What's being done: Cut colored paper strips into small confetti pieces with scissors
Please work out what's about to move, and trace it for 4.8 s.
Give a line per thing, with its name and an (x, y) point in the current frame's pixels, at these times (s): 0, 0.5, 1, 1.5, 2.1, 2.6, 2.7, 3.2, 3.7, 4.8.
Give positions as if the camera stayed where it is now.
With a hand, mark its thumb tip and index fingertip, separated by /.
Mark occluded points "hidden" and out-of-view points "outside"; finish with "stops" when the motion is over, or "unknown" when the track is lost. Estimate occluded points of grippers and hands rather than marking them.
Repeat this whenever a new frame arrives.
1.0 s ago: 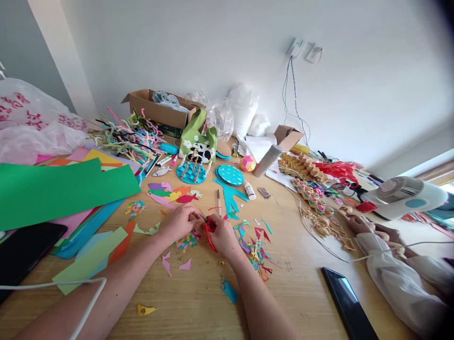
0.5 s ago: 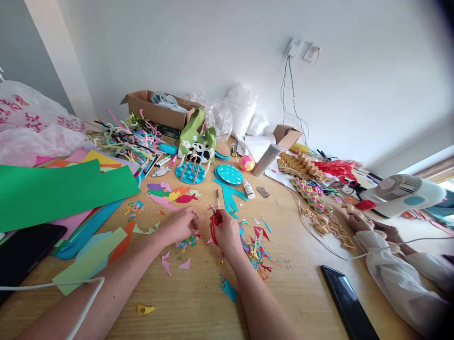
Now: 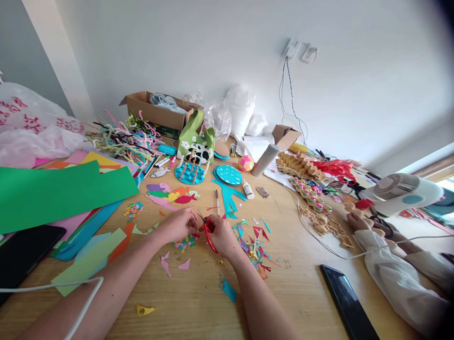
red-handled scissors: (208, 232) (205, 232) (214, 227) (216, 226) (214, 229) (206, 234) (206, 234) (209, 232) stops
pink paper strip: (196, 214) (196, 213) (203, 216) (204, 217) (205, 219) (222, 218) stops
left hand: (194, 232)/(198, 224) (200, 215)/(196, 215) (206, 219)/(202, 219) (205, 219)/(203, 221) (202, 212)/(200, 214) (199, 209)/(197, 208) (200, 210)/(199, 210) (200, 210)/(200, 212) (201, 212)/(199, 214) (202, 214)/(201, 213)
right hand: (205, 229)/(204, 232) (207, 227)/(206, 227) (203, 221)/(207, 219) (206, 220)/(209, 219) (203, 219)/(209, 227) (194, 228)/(203, 236) (195, 227)/(202, 236) (195, 225)/(200, 236) (195, 225)/(199, 237) (195, 221)/(196, 234)

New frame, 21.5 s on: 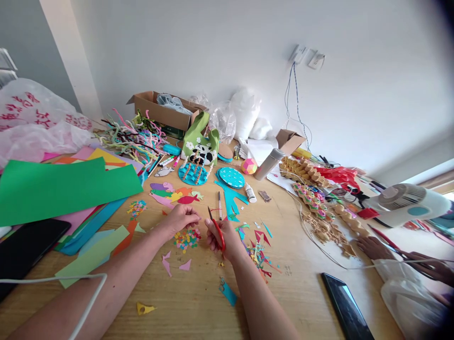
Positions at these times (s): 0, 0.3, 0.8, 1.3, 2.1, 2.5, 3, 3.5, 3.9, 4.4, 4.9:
red-handled scissors: (218, 230) (223, 225) (223, 225) (211, 241) (218, 245) (221, 250) (211, 253) (204, 244) (201, 236) (206, 230) (201, 235)
left hand: (202, 218)/(199, 220) (200, 222)/(199, 224) (190, 230)/(190, 231) (175, 232)/(179, 234) (172, 227)/(178, 229) (171, 228)/(182, 228) (166, 226)/(179, 225) (166, 227)/(181, 220) (162, 224)/(178, 216) stops
right hand: (204, 220)/(208, 235) (214, 211)/(215, 227) (212, 212)/(215, 222) (205, 236)/(211, 241) (214, 245)/(210, 238) (218, 247)/(212, 241) (213, 251)/(206, 245) (199, 246)/(198, 240) (197, 232)/(198, 232) (200, 227)/(200, 226) (197, 233)/(196, 229)

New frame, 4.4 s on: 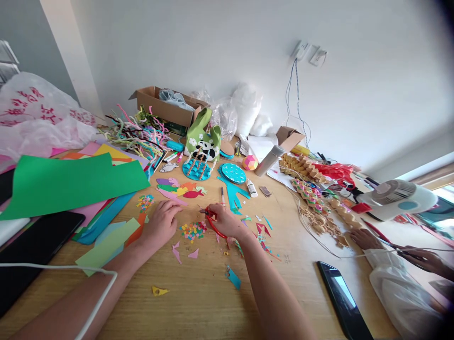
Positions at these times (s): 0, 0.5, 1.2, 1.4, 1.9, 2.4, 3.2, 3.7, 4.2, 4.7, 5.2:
red-handled scissors: (212, 222) (207, 227) (222, 241) (220, 240) (225, 245) (212, 241) (217, 240) (214, 240) (219, 238) stops
left hand: (171, 217)/(185, 210) (171, 218)/(185, 210) (171, 218)/(185, 211) (172, 218)/(186, 211) (176, 229)/(197, 230) (176, 223)/(191, 221) (173, 219)/(186, 218) (175, 228)/(194, 227) (176, 229)/(192, 234) (173, 219)/(192, 215) (179, 228)/(194, 233)
right hand: (206, 220)/(207, 219) (204, 225)/(203, 222) (221, 239)/(217, 236) (221, 238)/(214, 232) (224, 244)/(220, 240) (208, 241)/(207, 238) (215, 238)/(209, 232) (211, 238)/(205, 235) (219, 235)/(216, 233) (216, 237)/(213, 235) (218, 234)/(211, 228)

